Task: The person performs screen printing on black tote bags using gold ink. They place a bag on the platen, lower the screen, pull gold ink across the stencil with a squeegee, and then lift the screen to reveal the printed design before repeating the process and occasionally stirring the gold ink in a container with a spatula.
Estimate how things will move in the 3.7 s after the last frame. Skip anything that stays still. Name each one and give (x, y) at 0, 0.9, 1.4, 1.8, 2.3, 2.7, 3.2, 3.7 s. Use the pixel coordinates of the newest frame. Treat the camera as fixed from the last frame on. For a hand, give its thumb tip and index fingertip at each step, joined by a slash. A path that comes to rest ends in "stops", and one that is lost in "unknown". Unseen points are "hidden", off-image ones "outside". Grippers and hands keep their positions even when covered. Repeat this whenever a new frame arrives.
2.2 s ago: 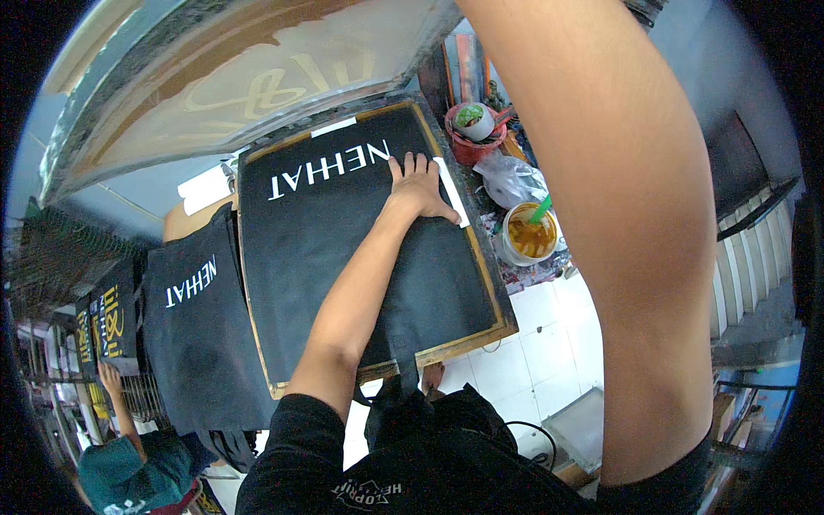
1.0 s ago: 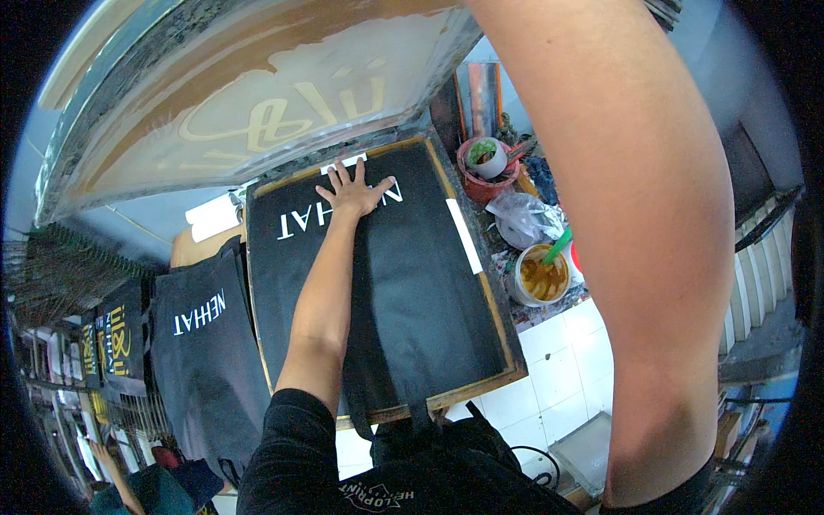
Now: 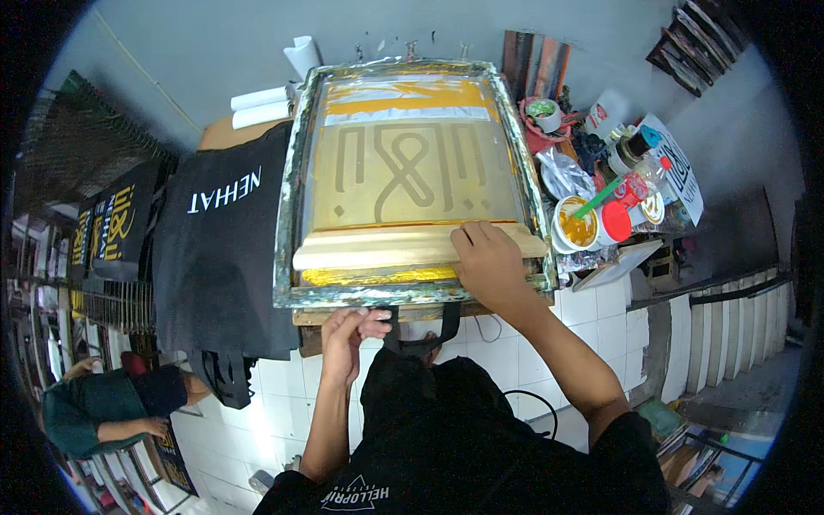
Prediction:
screen printing frame: (409, 174) (403, 180) (407, 180) (407, 180) (407, 180) (407, 180) (411, 184) (386, 134)
wooden squeegee: (418, 247) (410, 183) (405, 88) (400, 95) (397, 141) (402, 223) (421, 282) (397, 75)
left hand: (362, 309)/(373, 311) (363, 324)/(377, 321) (348, 293)/(371, 289) (347, 108)/(338, 100) (348, 150)/(337, 141) (337, 235)/(331, 220) (350, 311)/(298, 251) (273, 221)/(117, 215)
right hand: (456, 254)/(460, 235) (444, 186)/(440, 176) (431, 96)/(431, 76) (425, 113)/(458, 98) (434, 154)/(465, 137) (450, 230)/(479, 214) (474, 283)/(477, 266) (530, 109)/(555, 92)

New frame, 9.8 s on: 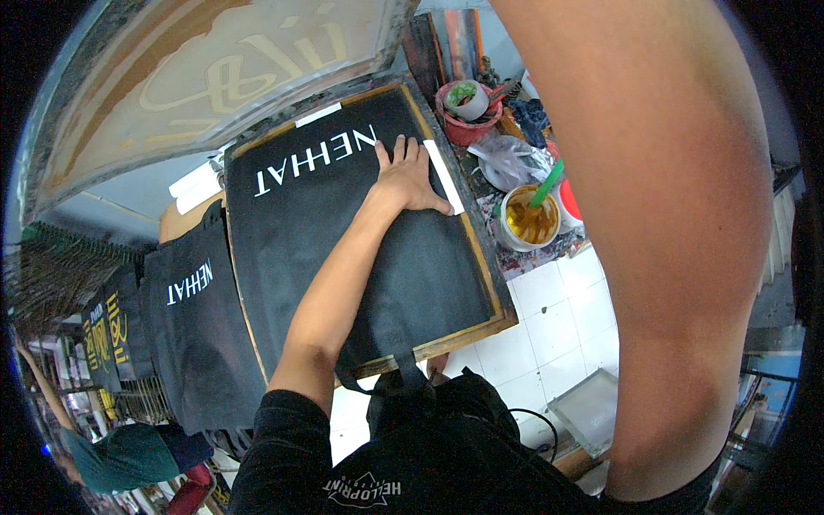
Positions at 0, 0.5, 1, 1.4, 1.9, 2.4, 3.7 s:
screen printing frame: hidden (247, 237) (327, 229) (334, 227) stops
wooden squeegee: hidden (206, 156) (341, 285) (364, 336) (307, 145) (303, 140) (352, 341)
black NEHHAT tote bag: (357, 234) (339, 333) hidden hidden hidden hidden hidden
left hand: (446, 215)/(421, 145) (197, 361)/(226, 330) (333, 374)/(346, 367) (338, 382)/(352, 371) (334, 384)/(358, 371) (246, 199)/(228, 175) (303, 374)/(282, 348)

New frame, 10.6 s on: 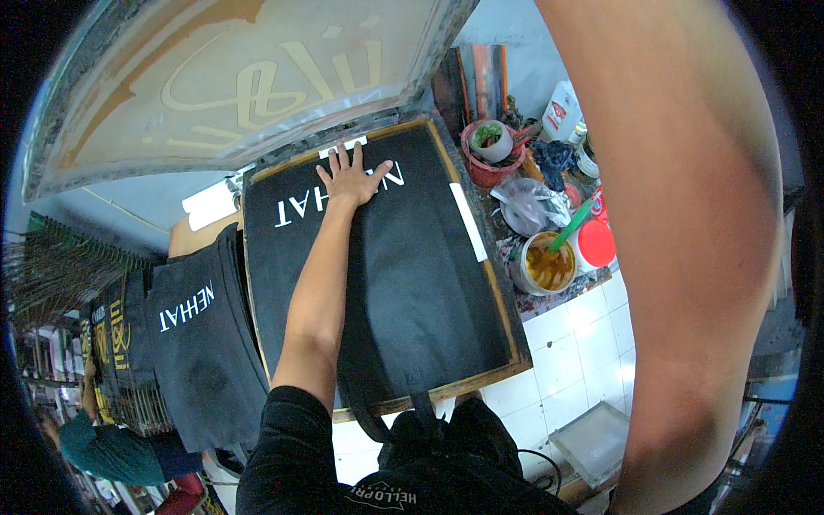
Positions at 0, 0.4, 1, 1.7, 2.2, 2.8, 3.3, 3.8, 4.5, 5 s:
screen printing frame: hidden (256, 89) (354, 261) stops
wooden squeegee: hidden hidden (369, 360) (363, 352) (317, 169) (318, 150) stops
white tub of gold ink: (546, 264) (546, 264) (546, 264) (546, 264) (546, 264) (546, 264) (546, 264) (546, 264) (558, 277) (492, 323)

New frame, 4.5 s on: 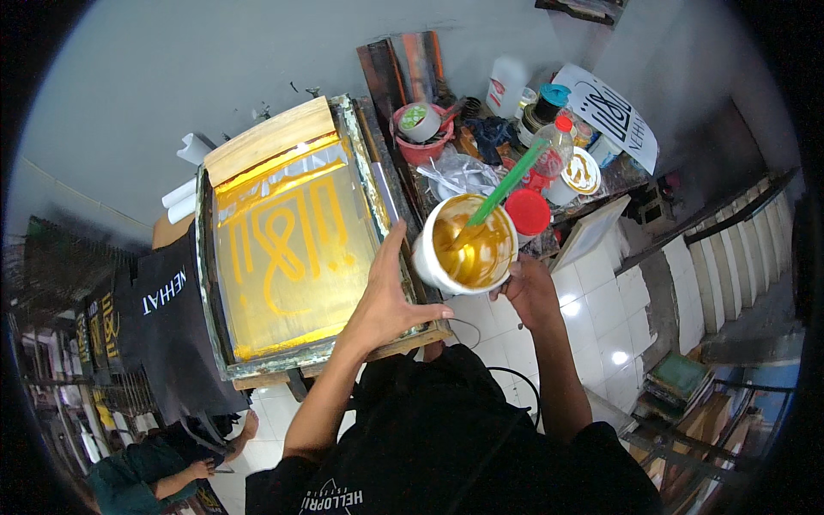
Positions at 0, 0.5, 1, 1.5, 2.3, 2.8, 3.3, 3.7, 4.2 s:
white tub of gold ink: (467, 243) (373, 279) (279, 314) (235, 301) (215, 291) (168, 316) (176, 334) (185, 328) (215, 297)
green spatula: (501, 191) (501, 191) (368, 263) (315, 231) (325, 279) (321, 277) (350, 307) (410, 293) (460, 269)
left hand: (449, 303)/(403, 228) (378, 336)/(338, 243) (284, 365)/(255, 274) (251, 334)/(193, 283) (238, 309)/(169, 290) (199, 332)/(141, 326) (204, 354)/(161, 340) (212, 353)/(167, 338) (240, 336)/(191, 299)
right hand: (513, 264)/(491, 257) (455, 279)/(442, 259) (328, 288)/(318, 278) (255, 295)/(250, 286) (267, 314)/(278, 319) (294, 305)/(278, 291) (340, 323)/(315, 317) (373, 306)/(342, 297) (425, 291)/(411, 280)

